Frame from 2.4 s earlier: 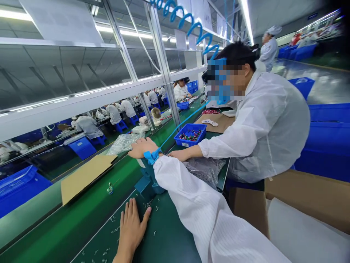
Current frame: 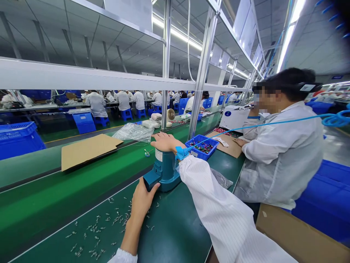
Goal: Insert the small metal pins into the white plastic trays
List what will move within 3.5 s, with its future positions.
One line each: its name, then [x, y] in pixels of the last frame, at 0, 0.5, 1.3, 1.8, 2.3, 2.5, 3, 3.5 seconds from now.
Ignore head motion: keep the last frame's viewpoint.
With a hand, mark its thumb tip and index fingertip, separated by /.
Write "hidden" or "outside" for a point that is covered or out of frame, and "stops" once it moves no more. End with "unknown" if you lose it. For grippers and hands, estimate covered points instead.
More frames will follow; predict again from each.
left hand: [157, 182]/[148, 178] [157, 183]/[149, 180] [157, 184]/[148, 179] [157, 185]/[149, 181] [158, 185]/[149, 182] [157, 185]/[149, 182] [158, 184]/[149, 181] [139, 177]/[146, 171]

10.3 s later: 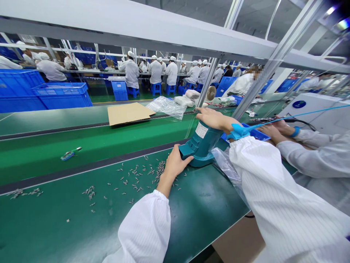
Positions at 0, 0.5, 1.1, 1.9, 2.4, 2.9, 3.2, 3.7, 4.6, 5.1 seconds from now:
left hand: [194, 157]/[184, 146] [198, 143]/[195, 136] [199, 143]/[195, 136] [199, 142]/[196, 135] [182, 143]/[183, 143] [187, 147]/[182, 147] [187, 147]/[181, 149] stops

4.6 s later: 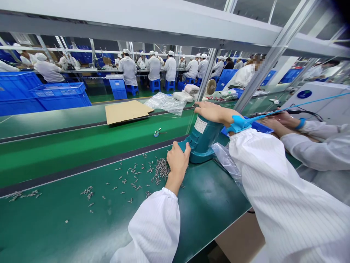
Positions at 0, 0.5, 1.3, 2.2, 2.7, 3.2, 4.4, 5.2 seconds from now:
left hand: [187, 144]/[180, 147] [187, 144]/[180, 147] [187, 144]/[182, 147] [187, 145]/[181, 146] [177, 170]/[169, 157] [152, 189]/[147, 170] [144, 133]/[143, 130] [148, 176]/[152, 165]

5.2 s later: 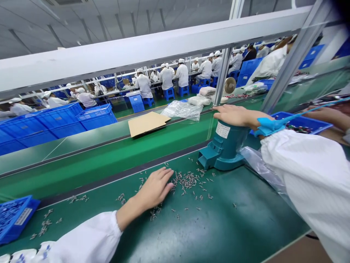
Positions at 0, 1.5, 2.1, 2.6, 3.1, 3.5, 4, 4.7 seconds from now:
left hand: [173, 184]/[176, 172] [208, 149]/[203, 148] [208, 149]/[203, 149] [208, 150]/[202, 149] [207, 152]/[201, 151] [210, 148]/[205, 141] [219, 142]/[214, 133] [219, 143]/[216, 137]

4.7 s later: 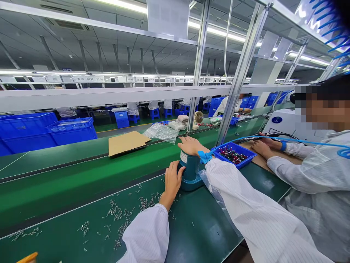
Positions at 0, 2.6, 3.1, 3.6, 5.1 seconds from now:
left hand: [183, 167]/[182, 162] [176, 174]/[173, 173] [176, 173]/[173, 174] [173, 175]/[171, 170] outside

